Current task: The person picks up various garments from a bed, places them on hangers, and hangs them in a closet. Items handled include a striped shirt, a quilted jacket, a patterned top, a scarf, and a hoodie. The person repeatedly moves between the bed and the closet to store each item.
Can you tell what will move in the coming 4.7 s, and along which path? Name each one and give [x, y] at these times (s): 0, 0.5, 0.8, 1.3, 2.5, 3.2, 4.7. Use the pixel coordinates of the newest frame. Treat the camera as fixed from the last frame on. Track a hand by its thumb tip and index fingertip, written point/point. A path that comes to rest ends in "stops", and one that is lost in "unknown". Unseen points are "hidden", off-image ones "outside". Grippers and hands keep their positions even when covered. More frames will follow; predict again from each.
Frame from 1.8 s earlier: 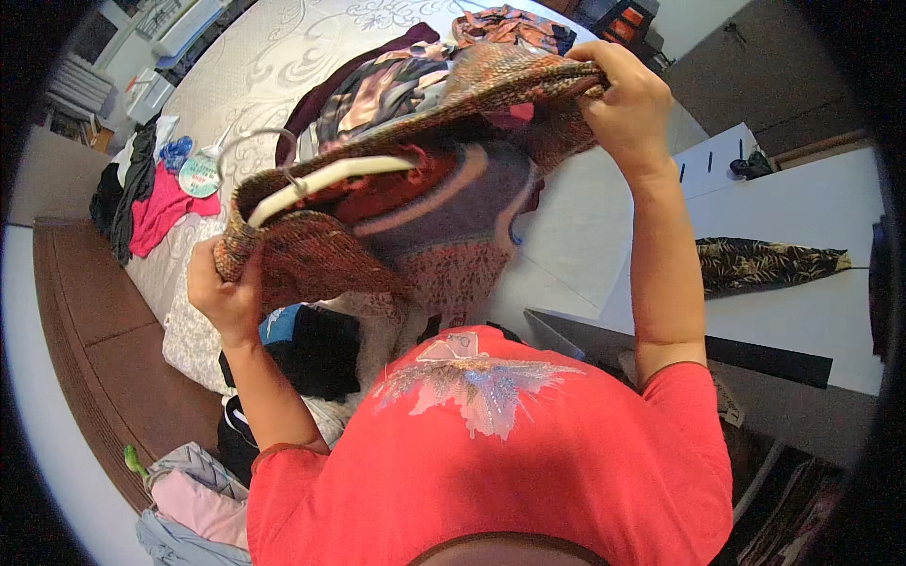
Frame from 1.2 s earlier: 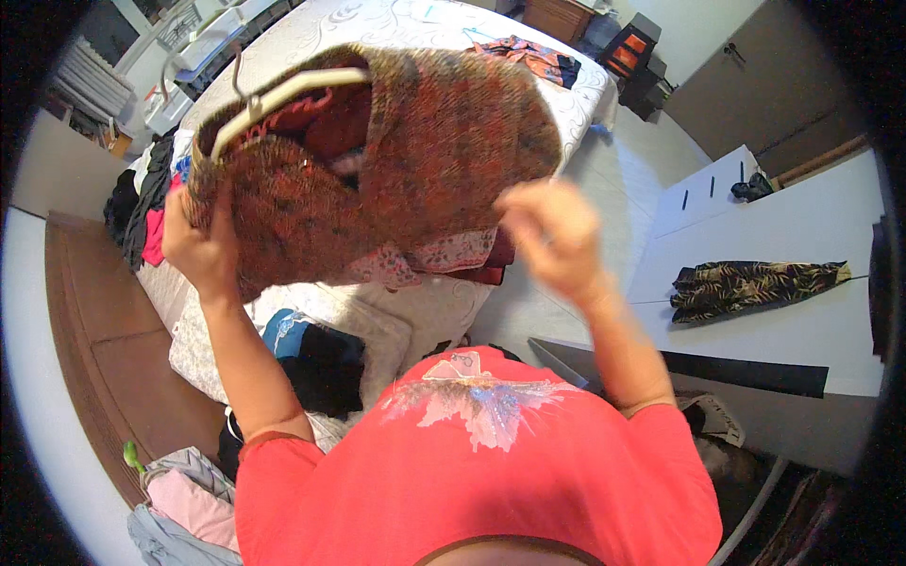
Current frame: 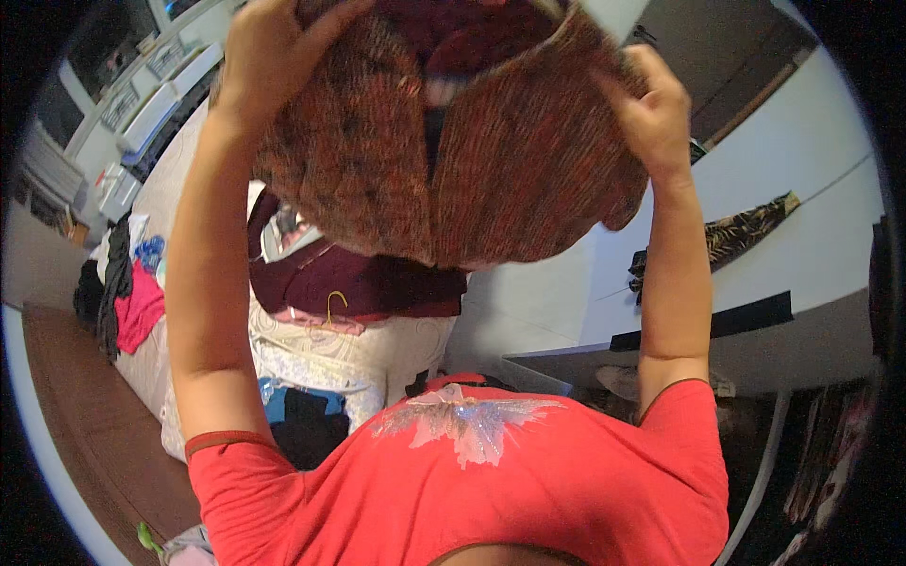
brown tweed jacket and layered vests on a hanger: [439, 141] [637, 328] [660, 424] [652, 510] [673, 465] [665, 458] [678, 465]
left hand: outside [424, 147]/[430, 121] [515, 313]/[530, 282] [611, 425]/[632, 414] [570, 405]/[575, 397] [605, 432]/[607, 426] [590, 444]/[593, 437]
right hand: [600, 78]/[612, 64] [587, 339]/[567, 282] [609, 449]/[602, 417] [616, 526]/[622, 508] [686, 470]/[689, 470] [694, 467]/[699, 468] [691, 442]/[697, 439]

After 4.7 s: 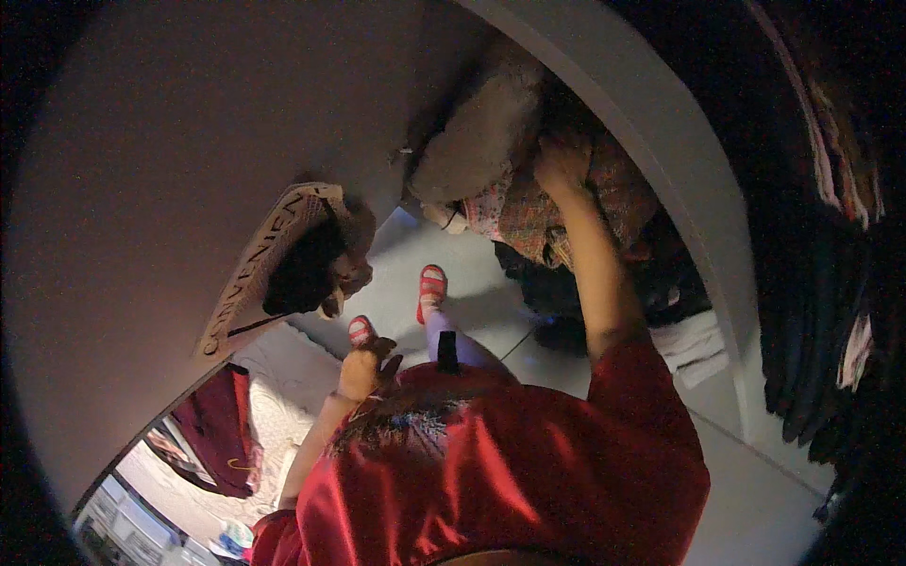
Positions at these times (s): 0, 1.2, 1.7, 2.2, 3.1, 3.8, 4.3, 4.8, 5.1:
brown tweed jacket and layered vests on a hanger: [552, 209] [575, 211] [575, 211] hidden hidden hidden hidden hidden hidden
light gray fleece garment: [162, 431] [162, 431] [162, 431] [162, 431] [162, 431] [162, 431] [162, 431] [162, 431] [178, 457]
maroon knit cardigan: [215, 432] [215, 432] [215, 432] [215, 432] [215, 432] [200, 410] [207, 419] [206, 410] [206, 410]
left hand: [396, 359]/[391, 347] [360, 368]/[353, 356] [317, 403]/[310, 395] [334, 429]/[339, 430] [255, 437]/[260, 435] [228, 446]/[222, 450] [254, 461]/[253, 463] [232, 469]/[241, 471] [214, 471]/[218, 462]
right hand: [542, 150]/[548, 135] [467, 264]/[465, 253] [418, 335]/[421, 329] [352, 310]/[351, 301] [318, 333]/[327, 322] [315, 343]/[321, 336] [287, 343]/[294, 338] [295, 333]/[300, 328] [292, 337]/[296, 332]

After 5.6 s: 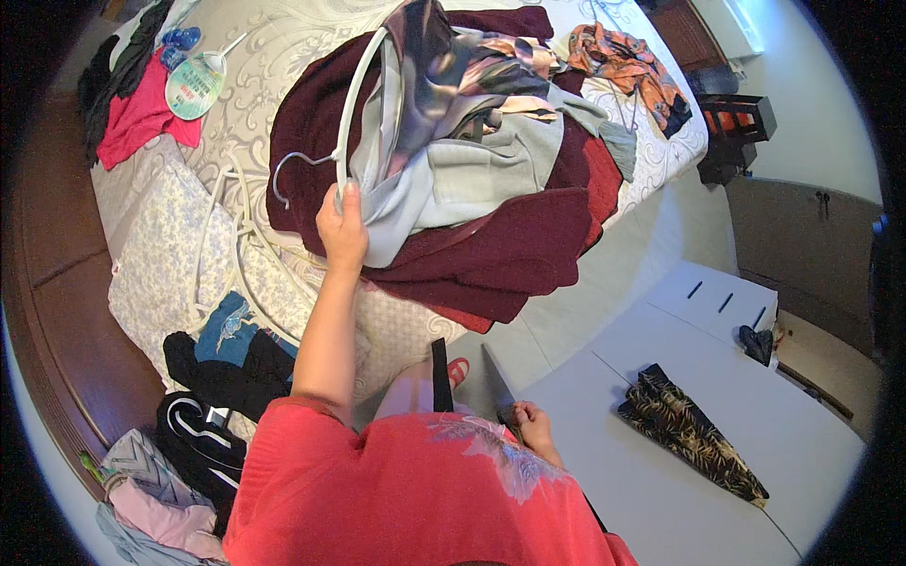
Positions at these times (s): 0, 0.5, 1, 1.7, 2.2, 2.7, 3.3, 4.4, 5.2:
pink and black patterned top: [460, 85] [465, 118] [461, 300] [443, 280] [596, 241] [583, 161] [520, 192] [560, 280] [545, 304]
white plastic hanger with metal hook: [350, 141] [228, 210] [397, 419] [435, 404] hidden hidden hidden hidden [765, 534]
light gray fleece garment: [446, 181] [459, 447] [398, 402] [327, 460] stops
left hand: [352, 182]/[354, 182] [247, 255]/[253, 234] [321, 391]/[320, 380] [262, 339]/[227, 306] unknown
right hand: [517, 409]/[515, 406] [521, 376]/[521, 368] [512, 367]/[532, 349] [599, 381]/[602, 371] unknown

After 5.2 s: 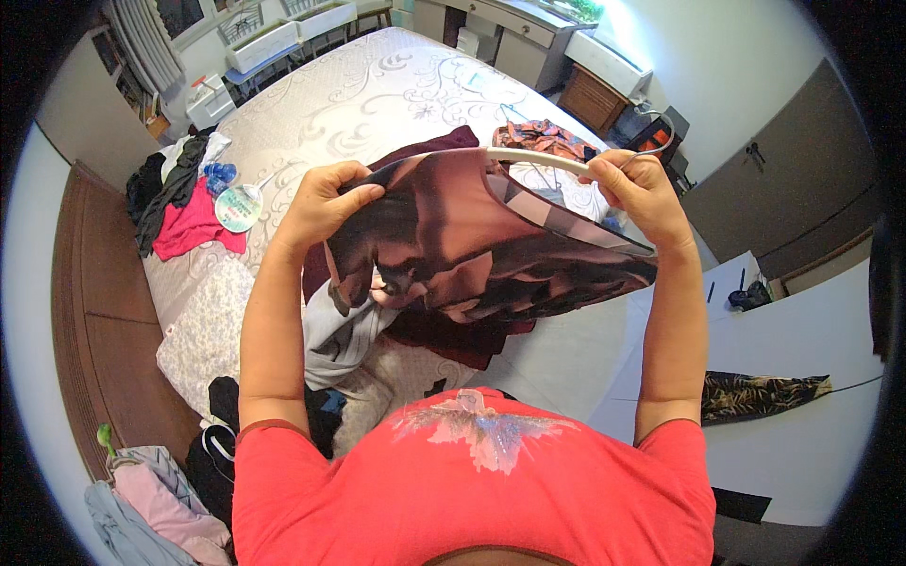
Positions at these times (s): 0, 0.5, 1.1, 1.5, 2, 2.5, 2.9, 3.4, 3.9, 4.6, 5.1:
pink and black patterned top: [474, 248] [466, 243] [454, 249] [471, 252] [495, 272] [498, 287] [497, 292] [493, 289] [490, 288] [471, 276] [460, 277]
white plastic hanger with metal hook: [573, 167] [561, 158] [550, 166] [553, 173] [514, 191] [539, 245] [547, 248] [524, 223] [530, 226] [485, 199] [445, 208]
left hand: [379, 193]/[374, 193] [350, 166]/[360, 172] [332, 152]/[340, 161] [352, 154]/[345, 145] [430, 181]/[431, 155] [455, 195]/[445, 197] [474, 192]/[463, 201] [467, 197]/[455, 196] [501, 188]/[501, 196] [457, 167]/[448, 177] [408, 170]/[399, 186]
right hand: [596, 164]/[585, 181] [603, 162]/[587, 180] [592, 172]/[578, 193] [585, 172]/[573, 191] [535, 199]/[539, 207] [510, 238]/[525, 241] [512, 238]/[525, 245] [524, 220]/[528, 220] [504, 220]/[509, 219] [569, 237]/[592, 246] [580, 245]/[582, 248]

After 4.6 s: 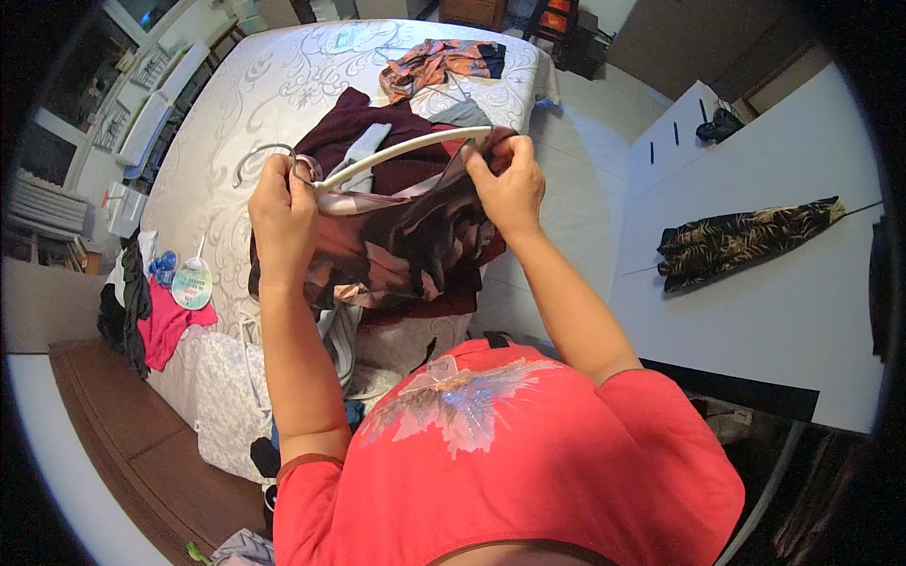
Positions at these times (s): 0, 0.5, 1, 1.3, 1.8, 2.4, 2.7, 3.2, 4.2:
pink and black patterned top: [389, 248] [384, 249] [360, 252] [369, 271] [385, 273] [360, 245] [390, 91] [421, 36] [438, 72]
white plastic hanger with metal hook: [347, 173] [319, 203] [309, 162] [337, 186] [435, 214] [479, 304] [525, 102] [522, 69] [481, 213]
light gray fleece garment: [340, 325] [340, 325] [340, 325] [340, 325] [340, 325] [340, 325] [340, 325] [340, 325] [338, 276]
left hand: [298, 162]/[298, 176] [262, 193]/[265, 211] [215, 202]/[229, 196] [243, 194]/[254, 197] [254, 227]/[264, 230] [249, 126]/[267, 125] outside [370, 104]/[366, 97] [307, 369]/[323, 379]
right hand: [470, 156]/[502, 151] [495, 154]/[500, 156] [444, 206]/[446, 204] [469, 158]/[484, 137] [521, 194]/[529, 200] [548, 272]/[554, 281] [565, 113]/[559, 124] [545, 52]/[550, 51] [491, 205]/[491, 206]

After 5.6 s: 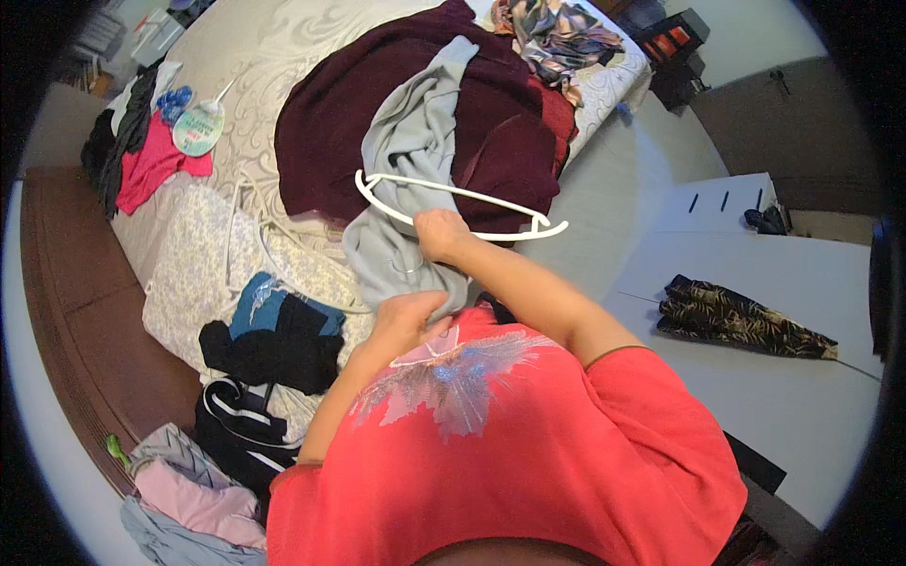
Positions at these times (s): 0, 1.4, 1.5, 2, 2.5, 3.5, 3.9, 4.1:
white plastic hanger with metal hook: [460, 212] [568, 41] [652, 36] outside [560, 76] [470, 178] [487, 161] [488, 158]
light gray fleece garment: [411, 191] [429, 111] outside outside [437, 150] [445, 119] [354, 114] [379, 104]
left hand: [445, 320]/[440, 305] [275, 174]/[265, 152] [210, 122]/[188, 103] unknown
right hand: [428, 235]/[427, 224] [558, 63]/[564, 73] [633, 26]/[644, 35] outside [545, 63]/[546, 72] [494, 173]/[490, 170] [482, 139]/[469, 130] [488, 145]/[476, 135]

